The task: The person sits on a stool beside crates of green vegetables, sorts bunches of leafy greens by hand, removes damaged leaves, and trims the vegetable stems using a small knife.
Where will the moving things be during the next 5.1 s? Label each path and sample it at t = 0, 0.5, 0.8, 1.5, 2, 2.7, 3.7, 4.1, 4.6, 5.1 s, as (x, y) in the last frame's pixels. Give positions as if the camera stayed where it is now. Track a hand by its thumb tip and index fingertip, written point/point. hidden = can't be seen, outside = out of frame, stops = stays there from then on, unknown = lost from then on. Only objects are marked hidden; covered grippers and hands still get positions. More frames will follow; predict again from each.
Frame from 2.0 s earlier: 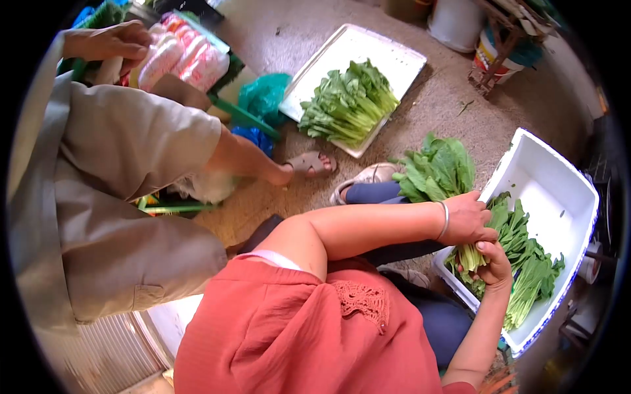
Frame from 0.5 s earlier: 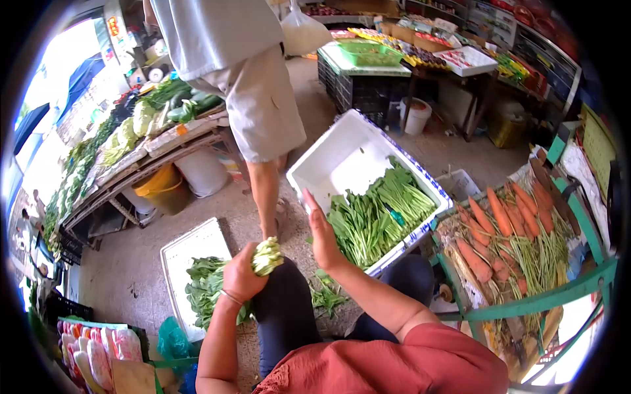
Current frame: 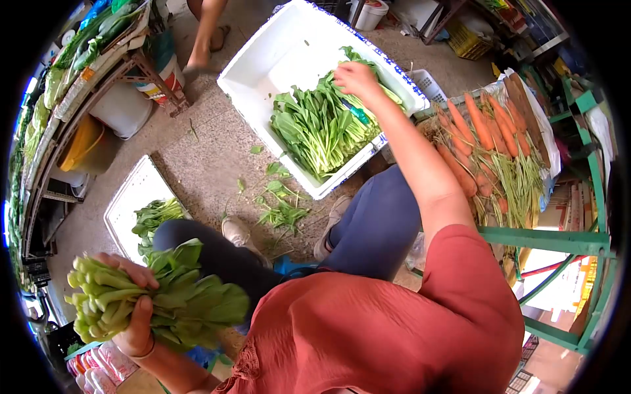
bunch of leafy greens: (158, 298) (223, 198) (216, 201) (217, 209) (221, 206) (223, 213) (221, 217) (223, 218) stops
small green-handled knife: (357, 113) (352, 108) (354, 94) (222, 155) (221, 172) (226, 153) (229, 160) (233, 159) (241, 169) (229, 167)
left hand: (154, 295)/(119, 245) (225, 185)/(217, 163) (221, 190)/(217, 174) (220, 194)/(216, 175) (226, 191)/(220, 173) (230, 200)/(226, 180) (228, 212)/(232, 190) (231, 215)/(235, 192) (238, 220)/(244, 198) (236, 215)/(239, 195)
right hand: (335, 70)/(335, 70) (354, 112)/(359, 110) (360, 99)/(367, 100) (226, 168)/(219, 153) (223, 182)/(210, 160) (226, 162)/(218, 144) (231, 168)/(221, 163) (236, 168)/(224, 163) (242, 178)/(226, 175) (234, 173)/(217, 166)

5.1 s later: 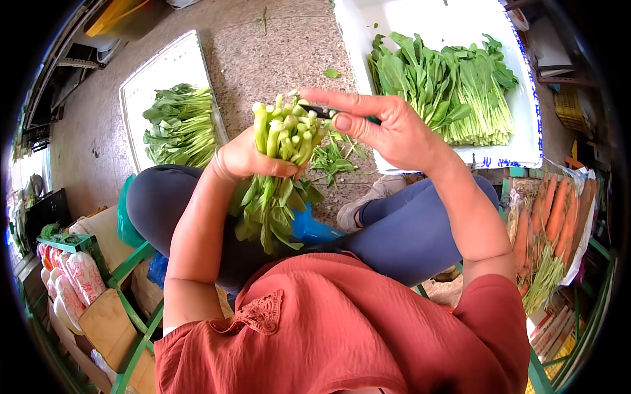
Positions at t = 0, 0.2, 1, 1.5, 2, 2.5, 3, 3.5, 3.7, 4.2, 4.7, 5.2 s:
bunch of leafy greens: (279, 169) (281, 168) (300, 158) (304, 145) (301, 141) (298, 140) (298, 140) (303, 138) (302, 147) (300, 142) (298, 141) (295, 135)
small green-handled knife: (333, 113) (330, 128) (340, 114) (342, 88) (338, 116) (362, 78) (341, 115) (354, 86) (331, 116) (345, 86) (328, 109) (333, 98)
left hand: (296, 174)/(311, 143) (299, 167)/(305, 151) (323, 158)/(325, 128) (319, 144)/(324, 110) (317, 128)/(316, 98) (319, 129)/(320, 107) (317, 128)/(313, 100) (326, 128)/(326, 103) (327, 131)/(329, 105) (320, 134)/(323, 106) (319, 123)/(312, 94) (311, 126)/(301, 94)
right hand: (335, 124)/(310, 97) (331, 140)/(305, 120) (333, 121)/(317, 91) (345, 101)/(331, 75) (333, 127)/(318, 88) (350, 92)/(336, 66) (344, 125)/(321, 98) (347, 100)/(339, 67) (324, 124)/(323, 73) (340, 88)/(330, 70) (320, 120)/(309, 87) (328, 106)/(317, 81)

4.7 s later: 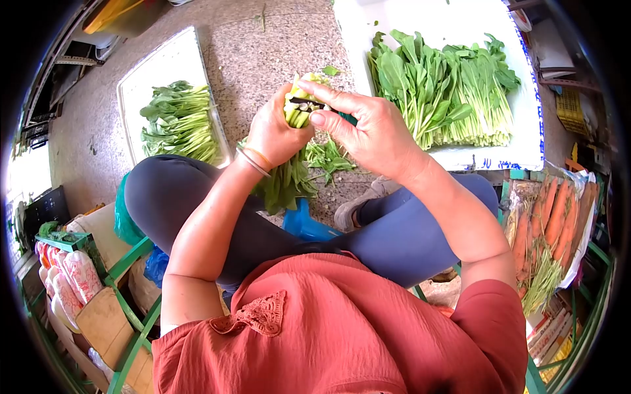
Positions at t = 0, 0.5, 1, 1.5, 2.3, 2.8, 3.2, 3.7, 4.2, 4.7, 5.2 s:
bunch of leafy greens: (294, 140) (290, 134) (293, 132) (301, 140) (302, 147) (276, 99) (175, 85) (151, 77) (175, 90) (174, 93) (173, 104)
small green-handled knife: (323, 108) (329, 96) (335, 102) (372, 61) (366, 104) (403, 65) (420, 64) (385, 91) (320, 86) (206, 94) (200, 94)
left hand: (315, 122)/(309, 92) (307, 125)/(298, 92) (311, 124)/(298, 85) (318, 141)/(323, 104) (315, 145)/(324, 108) (298, 100)/(293, 51) (201, 68)/(207, 46) (172, 68)/(184, 59) (183, 98)/(193, 67) (192, 96)/(184, 77) (190, 97)/(177, 81)
right hand: (315, 119)/(304, 85) (324, 105)/(313, 79) (330, 113)/(310, 89) (371, 68)/(362, 44) (360, 115)/(343, 91) (398, 72)/(388, 45) (417, 75)/(411, 50) (379, 93)/(375, 71) (306, 89)/(309, 79) (202, 86)/(209, 87) (191, 93)/(201, 83)

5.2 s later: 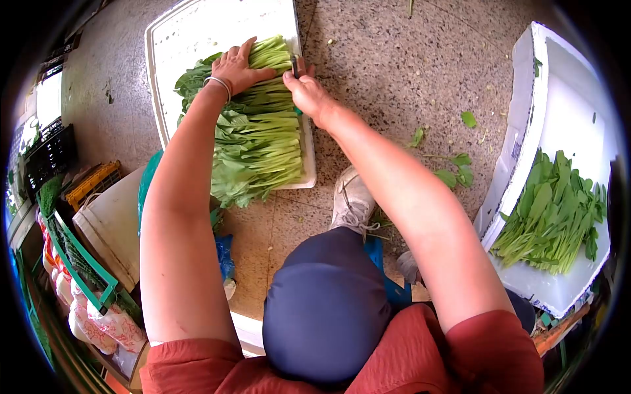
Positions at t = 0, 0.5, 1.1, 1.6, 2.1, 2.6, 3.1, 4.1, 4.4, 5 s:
bunch of leafy greens: (240, 74) (242, 68) (236, 69) (254, 50) stops
small green-handled knife: (296, 81) (332, 96) (382, 138) (510, 302) (519, 315) (525, 323) stops
left hand: (273, 73)/(252, 37) (277, 53)/(251, 33) (267, 53)/(249, 32) (362, 185)/(364, 160) unknown
right hand: (281, 74)/(295, 56) (326, 78)/(331, 71) (372, 128)/(378, 116) (512, 306)/(517, 280) (520, 314)/(534, 300) (505, 363)/(513, 357) (488, 367)/(491, 366) (438, 382)/(434, 378) outside/(435, 391) outside

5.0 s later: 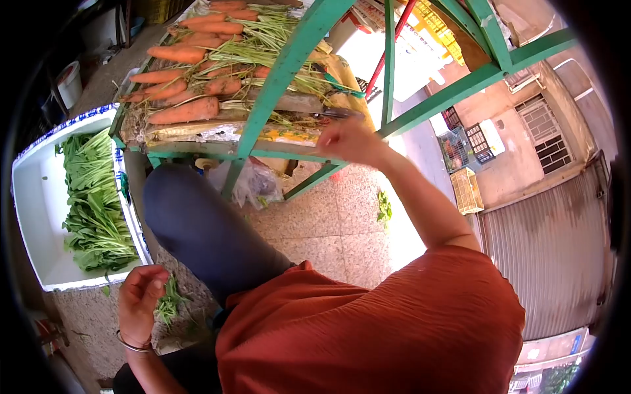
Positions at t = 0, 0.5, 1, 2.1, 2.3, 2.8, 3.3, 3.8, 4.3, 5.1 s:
bunch of leafy greens: (101, 236) (101, 236) hidden (99, 238) (96, 242) (103, 248) stops
left hand: (160, 278)/(159, 269) (151, 284)/(150, 274) (153, 288)/(154, 279) (101, 255)/(107, 253) (103, 238)/(111, 247) (103, 257)/(111, 255) stops
right hand: (320, 151)/(322, 150) (345, 94)/(354, 94) (298, 141)/(312, 139) (117, 246)/(116, 231) (114, 254)/(110, 243) (111, 218)/(116, 216) (108, 221)/(111, 213) (109, 226)/(113, 213) (112, 224)/(118, 210) (108, 226)/(106, 214)

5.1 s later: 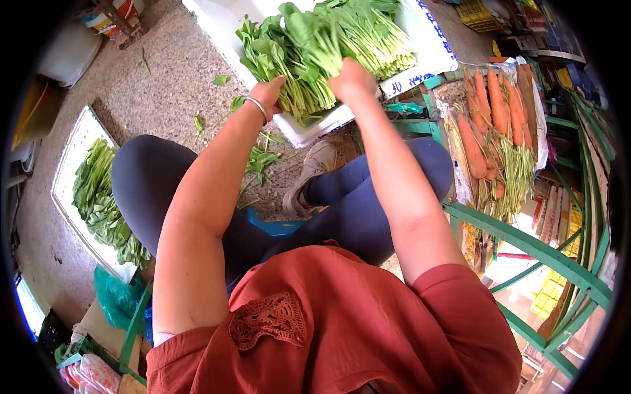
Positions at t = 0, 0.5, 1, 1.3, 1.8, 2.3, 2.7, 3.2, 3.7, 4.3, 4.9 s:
bunch of leafy greens: (279, 71) (293, 62) (288, 68) (289, 68) (288, 69) (284, 68) (284, 63) (283, 65) stops
left hand: (283, 75)/(287, 85) (304, 74)/(298, 83) (290, 77)/(289, 86) (292, 79)/(291, 87) (297, 82)/(294, 90) (289, 77)/(298, 81) (291, 71)/(299, 78) (299, 60)/(304, 71) (300, 52)/(307, 67) (294, 63)/(295, 72) (289, 60)/(291, 66)
right hand: (334, 81)/(343, 73) (339, 77)/(342, 74) (341, 70)/(344, 71) (340, 76)/(336, 82) (321, 84)/(323, 88) (311, 73)/(316, 82) (305, 69)/(304, 81) (306, 52)/(301, 71) (302, 65)/(301, 78) (314, 53)/(311, 75) (310, 57)/(295, 81)

